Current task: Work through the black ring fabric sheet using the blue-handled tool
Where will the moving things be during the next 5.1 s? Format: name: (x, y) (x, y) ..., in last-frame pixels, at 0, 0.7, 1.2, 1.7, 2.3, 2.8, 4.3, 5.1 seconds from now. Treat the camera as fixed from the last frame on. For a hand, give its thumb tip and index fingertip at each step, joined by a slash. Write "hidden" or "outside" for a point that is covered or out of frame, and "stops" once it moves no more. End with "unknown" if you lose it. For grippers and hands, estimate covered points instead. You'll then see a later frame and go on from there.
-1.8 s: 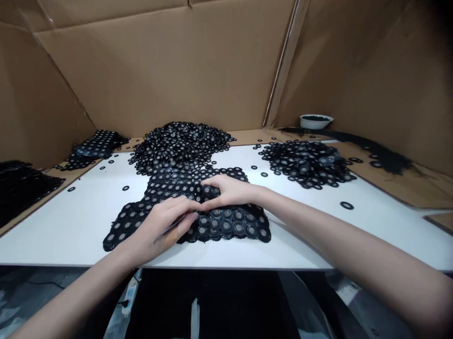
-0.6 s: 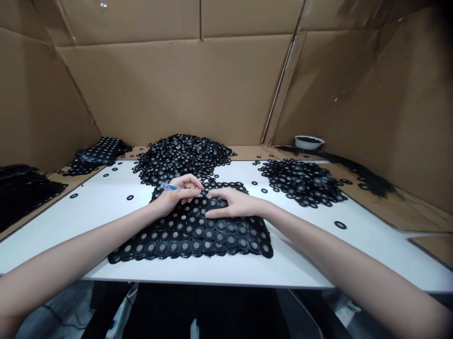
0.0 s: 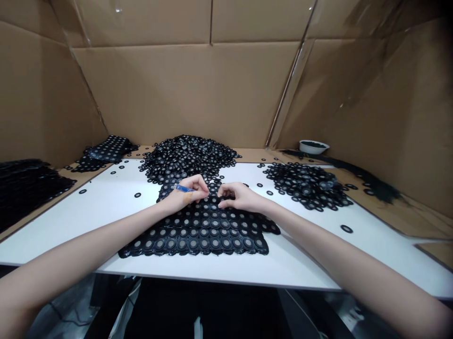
blue-handled tool: (185, 189) (191, 193) (191, 192) (194, 196) (197, 198) (196, 198) (202, 198) (204, 201)
left hand: (209, 194)/(206, 193) (211, 197)/(205, 196) (207, 198)/(205, 198) (209, 202)/(205, 206) (210, 203)/(206, 207) (210, 203)/(207, 207) (217, 203)/(214, 207) (217, 204)/(213, 210)
right hand: (218, 206)/(219, 200) (227, 205)/(220, 200) (216, 202)/(213, 202) (216, 203)/(216, 203) (216, 200)/(215, 203) (218, 195)/(217, 201) stops

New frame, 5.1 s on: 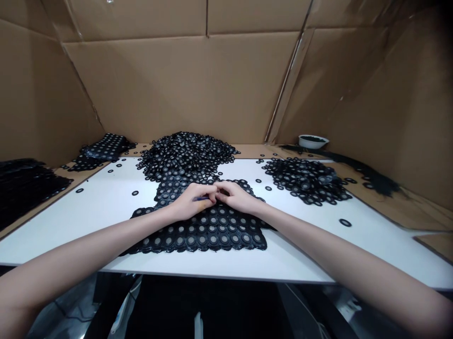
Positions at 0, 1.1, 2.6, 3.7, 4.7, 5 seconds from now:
blue-handled tool: (201, 198) (195, 192) (200, 202) (196, 203) (196, 202) (196, 206)
left hand: (215, 200)/(211, 206) (210, 198)/(207, 200) (217, 207)/(211, 212) (213, 212)/(207, 214) (214, 216)/(206, 215) (214, 221)/(208, 220)
right hand: (218, 194)/(216, 199) (215, 193)/(213, 196) (220, 208)/(214, 198) (225, 221)/(211, 196) (226, 232)/(207, 195) (228, 233)/(204, 193)

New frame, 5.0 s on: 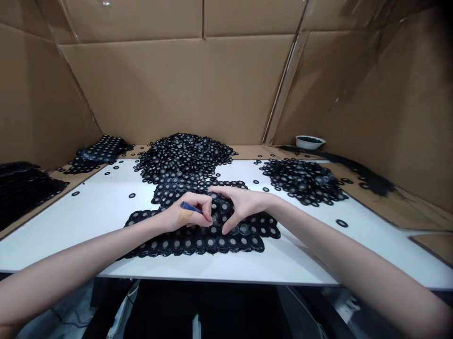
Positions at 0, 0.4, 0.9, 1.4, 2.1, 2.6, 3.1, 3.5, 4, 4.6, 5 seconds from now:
blue-handled tool: (193, 209) (197, 214) (197, 217) (187, 195) (189, 198) (190, 200) (191, 200) (193, 204) (186, 200) (191, 206) (194, 208)
left hand: (211, 224)/(206, 223) (215, 228)/(207, 231) (215, 233)/(209, 233) (204, 206)/(199, 204) (206, 205)/(200, 207) (207, 207)/(200, 210) (207, 207)/(202, 211) (211, 211)/(206, 215) (205, 210)/(199, 210) (207, 216)/(201, 219) (209, 220)/(205, 223)
right hand: (225, 235)/(202, 195) (224, 237)/(203, 190) (226, 238)/(201, 194) (217, 216)/(210, 193) (215, 211)/(211, 202) (215, 212)/(208, 200) (215, 213)/(207, 198) (215, 215)/(206, 203) (217, 224)/(209, 205) (218, 226)/(212, 208) (219, 231)/(209, 203)

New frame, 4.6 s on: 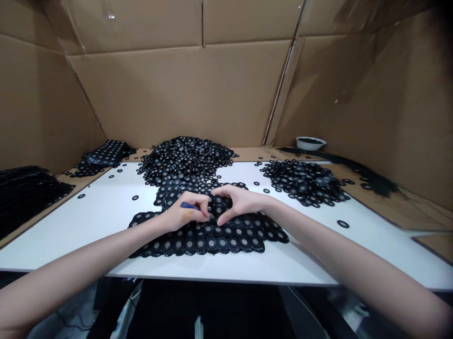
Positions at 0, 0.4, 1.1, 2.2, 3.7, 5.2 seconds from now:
blue-handled tool: (193, 207) (195, 210) (193, 213) (193, 213) (189, 198) (196, 204)
left hand: (208, 217)/(203, 220) (210, 221)/(206, 224) (209, 226)/(203, 226) (210, 228)/(204, 230) (207, 203)/(202, 205) (210, 206)/(208, 212)
right hand: (219, 227)/(213, 210) (220, 232)/(210, 204) (223, 235)/(204, 193) (224, 238)/(202, 197) (217, 205)/(219, 205) (222, 205)/(222, 205)

